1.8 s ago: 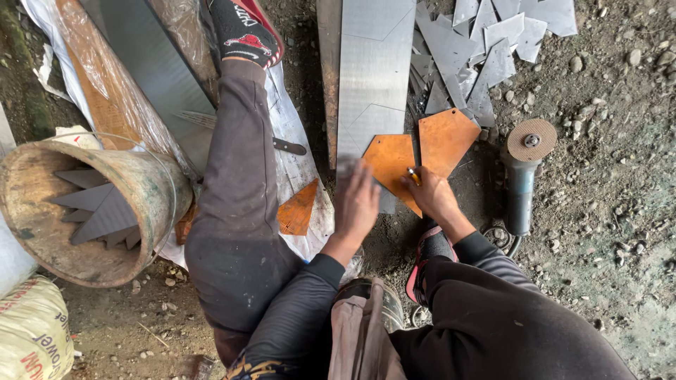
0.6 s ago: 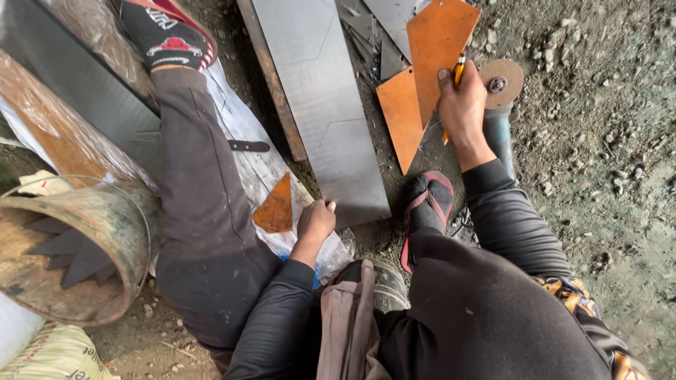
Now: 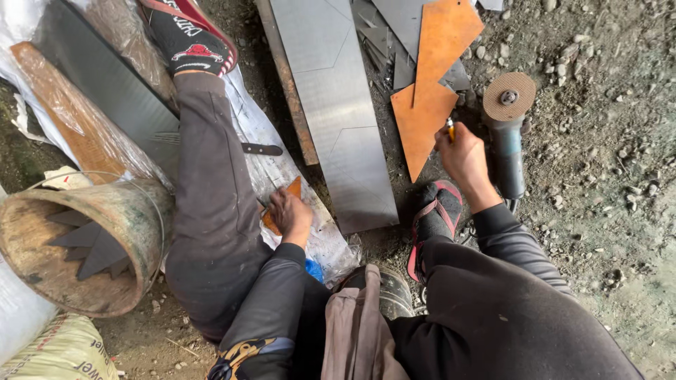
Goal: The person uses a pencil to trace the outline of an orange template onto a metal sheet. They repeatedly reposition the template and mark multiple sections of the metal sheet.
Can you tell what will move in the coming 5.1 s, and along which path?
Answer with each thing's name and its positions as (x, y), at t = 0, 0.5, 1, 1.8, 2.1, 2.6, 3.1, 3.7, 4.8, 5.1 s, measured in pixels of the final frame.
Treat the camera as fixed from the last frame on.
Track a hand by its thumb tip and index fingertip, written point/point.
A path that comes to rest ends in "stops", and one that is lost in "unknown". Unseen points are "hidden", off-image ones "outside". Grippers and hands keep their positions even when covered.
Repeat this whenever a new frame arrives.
small dark orange template: (283, 207) (300, 217) (234, 226) (313, 185) (282, 171) (354, 211) (479, 84) (369, 78) (349, 81) (341, 91)
yellow pencil: (450, 131) (491, 180) outside outside (448, 300) (478, 141) (499, 84) (373, 77) (392, 88) (385, 94)
left hand: (306, 198)/(282, 188) (297, 199)/(290, 193) (240, 139)/(220, 107) (342, 58)/(320, 31) (299, 57)/(284, 35) (308, 69)/(329, 57) (302, 93)/(284, 76) (318, 116)/(287, 97) (331, 114)/(313, 83) (322, 142)/(301, 112)
right hand: (437, 133)/(445, 135) (476, 174)/(484, 173) outside outside (399, 310)/(431, 263) (429, 167)/(435, 146) (491, 97)/(517, 93) (382, 82)/(391, 79) (376, 95)/(390, 93) (367, 98)/(385, 90)

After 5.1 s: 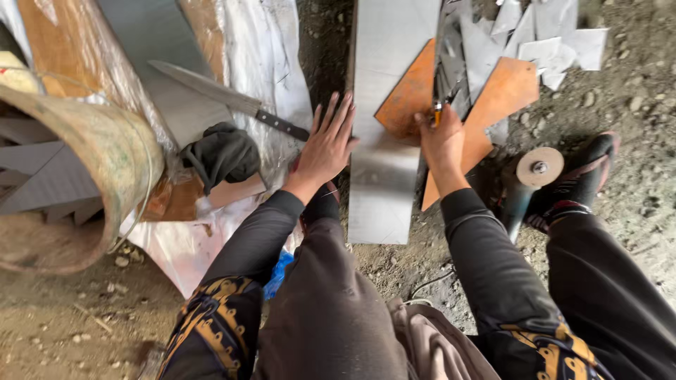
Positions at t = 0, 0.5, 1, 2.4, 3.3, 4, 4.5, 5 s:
left hand: (361, 141)/(353, 104) (358, 159)/(354, 111) (367, 143)/(362, 105) (381, 135)/(387, 98) (381, 136)/(388, 99) (381, 134)/(387, 97) (387, 129)/(391, 90) (386, 126)/(392, 87)
right hand: (418, 113)/(437, 112) (413, 115)/(434, 117) (415, 116)/(433, 115) (421, 121)/(428, 125) (420, 123)/(425, 127) (419, 121)/(423, 123) (426, 118)/(433, 111) (428, 116)/(433, 111)

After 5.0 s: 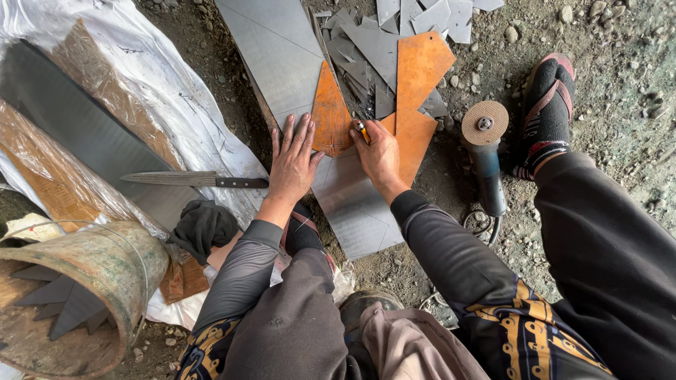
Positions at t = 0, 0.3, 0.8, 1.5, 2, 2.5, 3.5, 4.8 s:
right hand: (353, 132)/(357, 125) (352, 131)/(356, 125) (352, 132)/(355, 125) (351, 132)/(354, 125) (351, 132)/(354, 126) (350, 133)/(353, 124) (350, 131)/(354, 123) (351, 130)/(352, 113)

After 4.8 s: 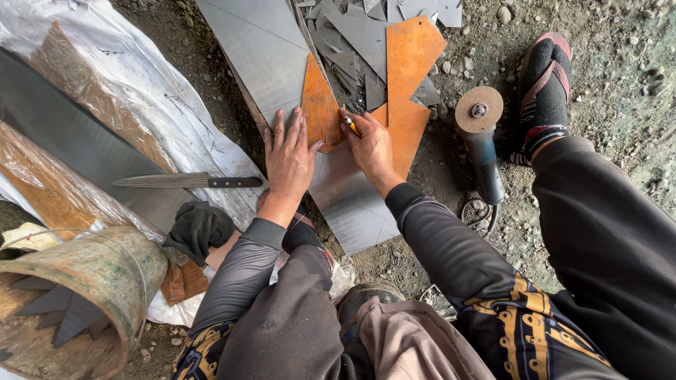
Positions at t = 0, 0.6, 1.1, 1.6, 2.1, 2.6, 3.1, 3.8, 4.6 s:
yellow pencil: (352, 126) (351, 128) (354, 130) (361, 136) (371, 137) (375, 167) (354, 180) (351, 186) (343, 194)
left hand: (323, 145)/(303, 120) (322, 146)/(303, 122) (322, 148)/(303, 121) (322, 149)/(318, 157) (326, 142)/(320, 131) (335, 139)/(327, 134) stops
right hand: (344, 127)/(343, 109) (343, 128)/(343, 110) (342, 127)/(344, 112) (347, 136)/(350, 124) (358, 136)/(359, 120) (375, 158)/(375, 167) (343, 171)/(350, 179) (346, 184)/(354, 182) (338, 193)/(341, 190)

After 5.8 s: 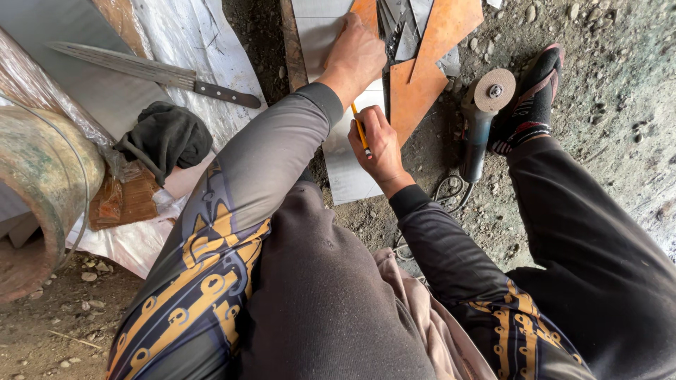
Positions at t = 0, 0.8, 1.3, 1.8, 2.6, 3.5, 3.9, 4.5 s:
small dark orange template: (363, 15) (365, 38) (371, 42) (375, 45) (377, 38) (369, 50) (373, 51) (397, 131)
yellow pencil: (360, 130) (468, 90) (349, 12) (351, 8) outside outside outside (528, 221)
left hand: (368, 62)/(359, 64) (362, 58)/(368, 35) (381, 56)/(410, 37) (382, 52)/(409, 37) (374, 57)/(385, 31) (371, 63)/(377, 34) (369, 65)/(377, 38) (386, 138)/(406, 119)
right hand: (353, 124)/(358, 117) (465, 78)/(470, 82) (359, 24)/(356, 19) (348, 11)/(371, 17) outside outside outside (504, 226)/(507, 208)

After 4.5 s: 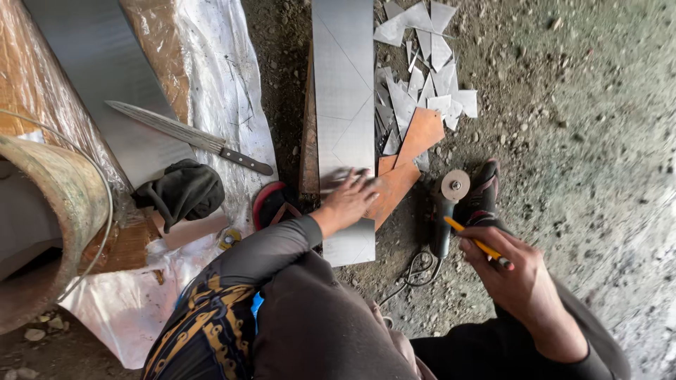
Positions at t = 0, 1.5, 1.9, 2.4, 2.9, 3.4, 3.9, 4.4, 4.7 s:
small dark orange template: (372, 198) (486, 205) (477, 192) (476, 181) (452, 189) (419, 192) (353, 214) (337, 218) (327, 202)
yellow pencil: (477, 242) (534, 197) (535, 180) (533, 170) (504, 173) (451, 165) (366, 191) (337, 197) (327, 176)
long metal sheet with pencil marks: (345, 111) (323, 133) (313, 122) (243, 73) (164, 55) (151, 95) stops
dark crumpled cloth: (183, 192) (183, 192) (183, 192) (183, 192) (183, 192) (183, 192) (241, 236) (228, 286) (214, 284)
left hand: (363, 203)/(378, 190) (318, 212)/(316, 221) (301, 186)/(299, 196) (245, 127)/(255, 137) (146, 60)/(145, 72) (198, 214)/(158, 191) (226, 233)/(221, 240) (230, 291)/(220, 289) (203, 277)/(194, 272)
right hand: (463, 246)/(463, 235) (507, 206)/(517, 200) (506, 200)/(524, 197) (506, 193)/(521, 186) (479, 193)/(499, 186) (439, 185)/(449, 174) (369, 199)/(366, 191) (342, 201)/(355, 193) (236, 192)/(242, 182)

